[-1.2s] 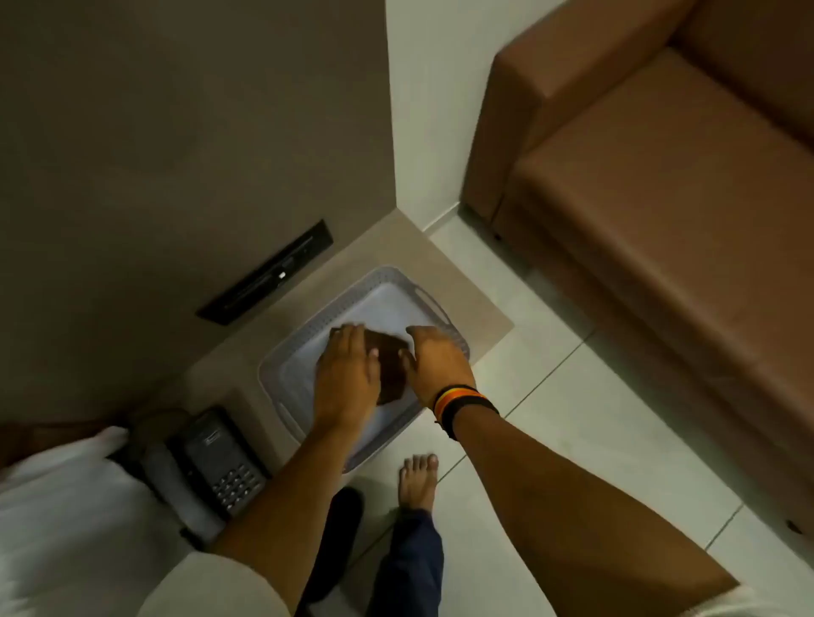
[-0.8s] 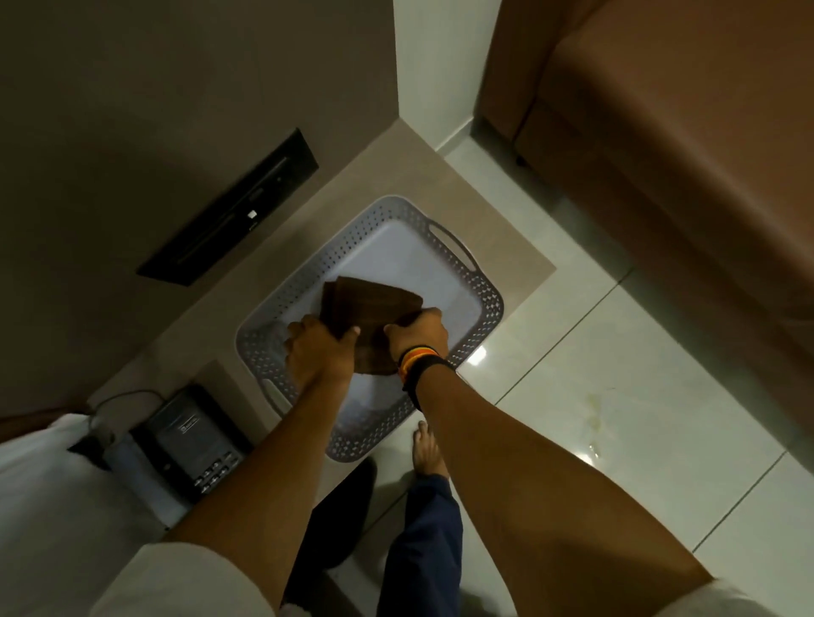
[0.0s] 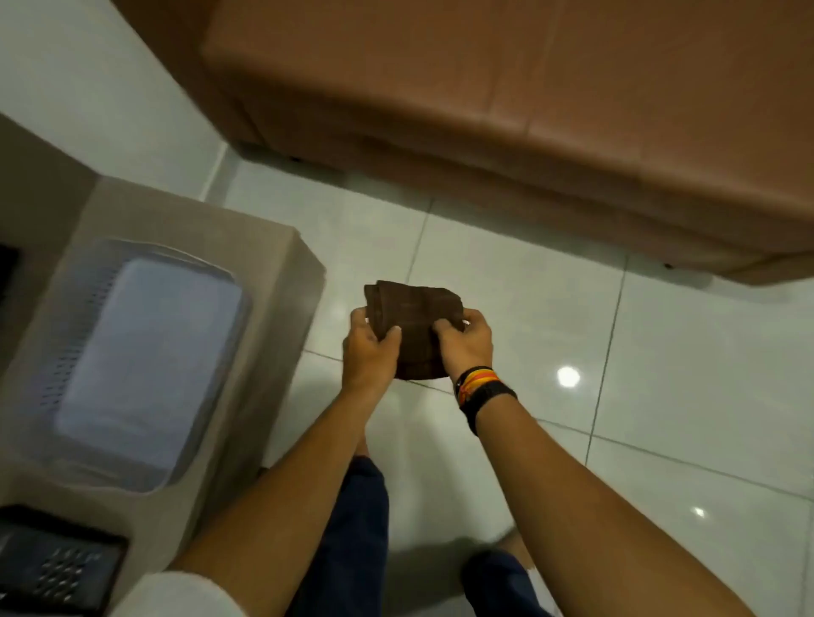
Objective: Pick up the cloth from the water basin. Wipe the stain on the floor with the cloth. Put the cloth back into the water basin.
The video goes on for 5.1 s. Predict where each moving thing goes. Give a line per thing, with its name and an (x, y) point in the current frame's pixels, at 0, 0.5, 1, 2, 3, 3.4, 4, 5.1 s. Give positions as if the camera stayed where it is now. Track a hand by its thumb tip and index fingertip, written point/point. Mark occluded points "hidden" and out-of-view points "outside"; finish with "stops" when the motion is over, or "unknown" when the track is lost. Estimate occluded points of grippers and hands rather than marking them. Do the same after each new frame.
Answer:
folded dark brown cloth: (415, 328) (475, 376) (467, 349) (461, 322) (477, 373) (506, 417) (499, 413) (120, 372)
left hand: (396, 326)/(381, 312) (453, 393)/(439, 372) (440, 390)/(424, 323) (440, 388)/(422, 323) (436, 389)/(425, 322) (479, 417)/(470, 405) (486, 408)/(486, 399) (83, 376)/(83, 388)
right hand: (440, 323)/(447, 314) (501, 370)/(514, 360) (447, 349)/(461, 330) (447, 335)/(450, 305) (459, 382)/(469, 355) (510, 413)/(546, 409) (511, 409)/(517, 408) (141, 352)/(157, 337)

